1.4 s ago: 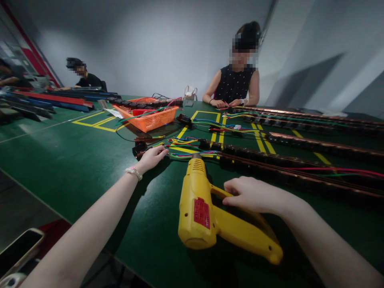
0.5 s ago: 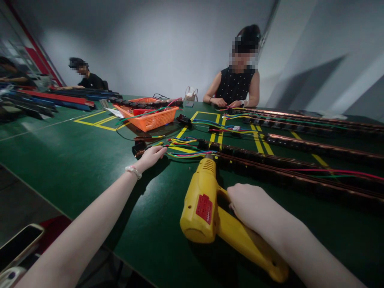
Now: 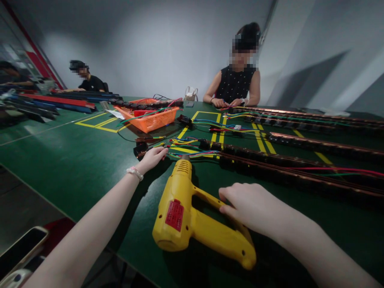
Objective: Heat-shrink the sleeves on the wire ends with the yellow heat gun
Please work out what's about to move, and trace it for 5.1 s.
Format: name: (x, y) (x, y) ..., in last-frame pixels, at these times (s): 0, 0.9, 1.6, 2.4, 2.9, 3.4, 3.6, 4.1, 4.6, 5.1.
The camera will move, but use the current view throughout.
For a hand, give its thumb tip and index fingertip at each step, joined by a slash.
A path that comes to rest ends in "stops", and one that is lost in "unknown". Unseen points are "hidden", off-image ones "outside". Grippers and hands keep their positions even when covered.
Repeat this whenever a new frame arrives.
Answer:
yellow heat gun: (183, 211) (165, 207) (230, 211) (214, 203) (188, 204) (177, 202) (175, 204) (159, 206) (161, 204) (163, 200)
right hand: (220, 206)/(221, 205) (210, 213)/(211, 201) (269, 214)/(271, 214) (222, 179)/(221, 188) (199, 178)/(202, 189) (188, 165)/(191, 172) (182, 163)/(185, 174) (171, 166)/(173, 176) stops

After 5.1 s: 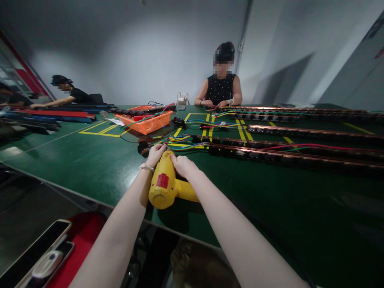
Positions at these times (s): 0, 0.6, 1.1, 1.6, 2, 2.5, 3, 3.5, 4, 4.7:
yellow heat gun: (167, 182) (191, 179) (203, 177) (203, 176) (203, 177) (205, 178) (204, 178) (198, 185) (177, 188) (168, 189)
right hand: (169, 154)/(173, 163) (191, 158)/(195, 162) (208, 155)/(210, 159) (211, 157)/(209, 161) (211, 158)/(214, 164) (213, 158)/(215, 165) (212, 157)/(214, 165) (201, 159)/(203, 168) (183, 159)/(185, 167) (176, 163)/(178, 169)

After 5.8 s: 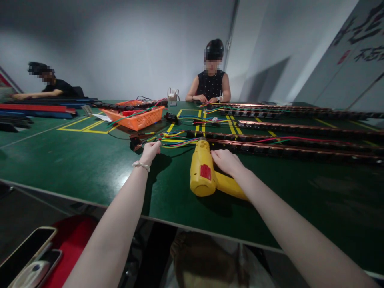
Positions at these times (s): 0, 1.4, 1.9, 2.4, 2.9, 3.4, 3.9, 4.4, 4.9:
yellow heat gun: (205, 172) (168, 185) (167, 178) (168, 177) (188, 174) (202, 170) (202, 170) (180, 178) (162, 180)
left hand: (161, 144)/(159, 150) (159, 141)/(156, 150) (161, 142)/(158, 149) (160, 142)/(160, 148) (161, 143)/(161, 145) (161, 144)/(162, 145) (160, 142)/(162, 144) (158, 139)/(163, 142) (153, 137)/(159, 144)
right hand: (212, 151)/(212, 158) (172, 159)/(175, 166) (171, 155)/(174, 161) (170, 156)/(175, 160) (192, 152)/(195, 160) (208, 150)/(209, 158) (207, 150)/(208, 159) (185, 154)/(187, 161) (170, 155)/(173, 161)

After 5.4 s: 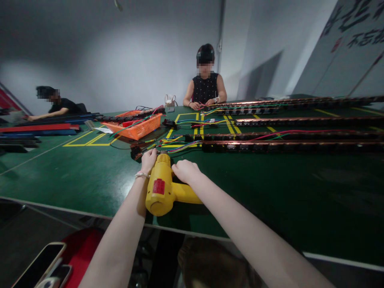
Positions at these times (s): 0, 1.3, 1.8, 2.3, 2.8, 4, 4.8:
yellow heat gun: (163, 187) (199, 174) (189, 180) (171, 186) (161, 188) (206, 174) (203, 173)
right hand: (169, 167)/(176, 169) (202, 159)/(209, 162) (191, 165)/(198, 165) (174, 169)/(181, 168) (168, 166)/(173, 168) (210, 154)/(216, 161) (205, 155)/(211, 163)

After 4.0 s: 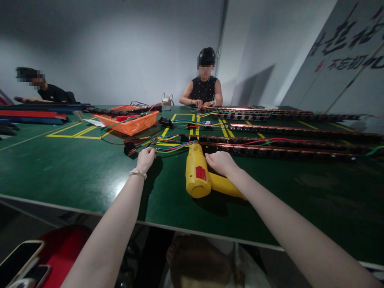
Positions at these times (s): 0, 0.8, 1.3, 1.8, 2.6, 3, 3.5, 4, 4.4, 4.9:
yellow heat gun: (200, 174) (197, 173) (183, 180) (160, 185) (178, 181) (191, 175) (195, 176) (188, 181) (164, 188) (164, 189)
left hand: (154, 150)/(157, 154) (153, 148)/(158, 151) (152, 142)/(158, 151) unknown
right hand: (205, 155)/(209, 162) (200, 155)/(205, 163) (186, 160)/(192, 165) (166, 162)/(171, 167) (184, 161)/(187, 166) (197, 157)/(201, 164) (200, 157)/(204, 165) (191, 160)/(196, 168) (169, 165)/(174, 170) (171, 166)/(176, 172)

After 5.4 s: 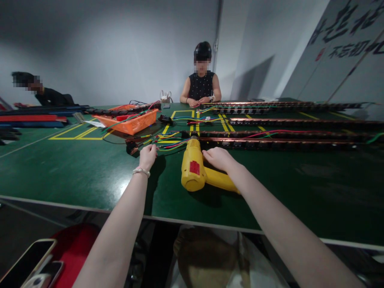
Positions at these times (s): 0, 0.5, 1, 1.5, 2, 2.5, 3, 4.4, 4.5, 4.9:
yellow heat gun: (196, 168) (197, 169) (177, 182) (166, 185) (170, 183) (186, 176) (200, 170) (167, 184) (168, 183) (182, 178)
right hand: (202, 152)/(206, 159) (201, 153)/(205, 161) (180, 160)/(185, 166) (170, 161)/(176, 167) (175, 161)/(180, 168) (190, 156)/(195, 163) (205, 150)/(210, 158) (171, 162)/(176, 167) (172, 161)/(177, 167) (184, 158)/(190, 164)

